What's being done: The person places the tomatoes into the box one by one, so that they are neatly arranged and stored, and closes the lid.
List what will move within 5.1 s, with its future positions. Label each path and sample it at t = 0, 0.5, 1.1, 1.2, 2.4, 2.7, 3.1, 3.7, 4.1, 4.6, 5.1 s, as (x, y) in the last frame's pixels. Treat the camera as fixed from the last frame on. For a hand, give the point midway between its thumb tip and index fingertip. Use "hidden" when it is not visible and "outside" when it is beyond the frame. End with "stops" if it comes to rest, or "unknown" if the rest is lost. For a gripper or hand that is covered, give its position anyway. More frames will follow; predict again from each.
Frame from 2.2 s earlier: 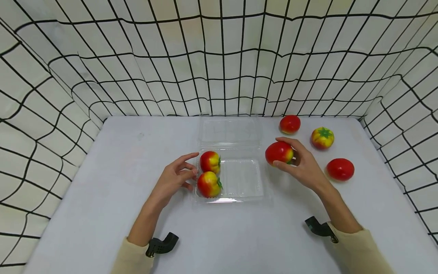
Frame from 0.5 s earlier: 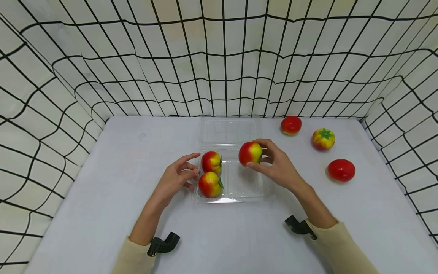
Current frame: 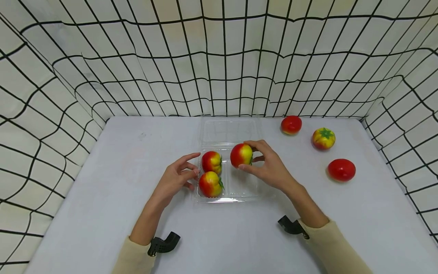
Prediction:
red and yellow tomato: (242, 156) (237, 157) (233, 158) stops
right hand: (233, 155) (229, 157) (225, 158) (225, 158) (224, 162) (225, 161) (229, 156) (247, 142) (259, 135) (271, 129) (278, 125)

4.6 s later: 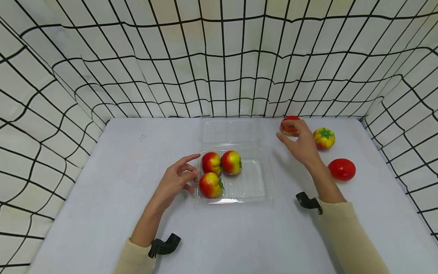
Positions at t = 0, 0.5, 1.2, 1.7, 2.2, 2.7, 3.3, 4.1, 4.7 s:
red and yellow tomato: (290, 126) (290, 126) (291, 125) (291, 126) (289, 128) (288, 131) (279, 138) (278, 142) (274, 141)
right hand: (271, 129) (277, 125) (281, 124) (281, 125) (280, 126) (279, 130) (267, 137) (262, 141) (261, 136)

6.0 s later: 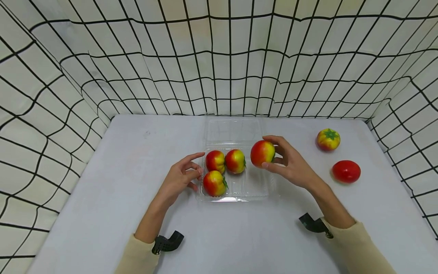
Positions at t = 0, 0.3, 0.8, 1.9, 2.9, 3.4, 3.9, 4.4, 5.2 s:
red and yellow tomato: (263, 154) (258, 159) (253, 164) (239, 177) (237, 182) stops
right hand: (254, 151) (250, 157) (245, 163) (231, 177) (229, 182) (230, 180) (231, 178) (247, 163) (280, 140)

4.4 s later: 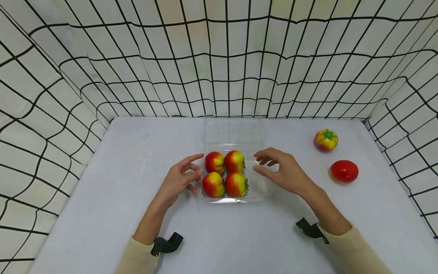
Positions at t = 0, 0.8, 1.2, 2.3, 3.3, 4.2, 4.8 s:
red and yellow tomato with green stem: (326, 140) (326, 140) (326, 140) (326, 140) (330, 142) (311, 139) (299, 141)
right hand: (246, 163) (278, 141) (296, 133) (313, 130) (318, 137) (299, 135) (289, 137)

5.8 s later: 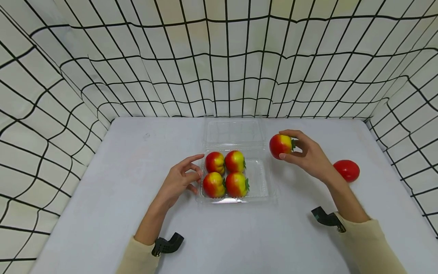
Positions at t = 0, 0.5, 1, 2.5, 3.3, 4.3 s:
red and yellow tomato with green stem: (281, 146) (273, 151) (267, 153) (255, 161) stops
right hand: (271, 145) (264, 148) (258, 152) (244, 162) (249, 159) (274, 148)

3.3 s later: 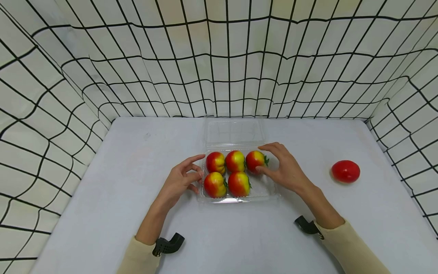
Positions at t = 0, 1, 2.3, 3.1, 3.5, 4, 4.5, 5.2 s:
red tomato: (346, 171) (346, 171) (346, 171) (346, 171) (346, 171) (345, 171) (342, 171) (334, 163)
right hand: (249, 159) (274, 148) (315, 147) (336, 156) (333, 163) (335, 168) (333, 169) (321, 161)

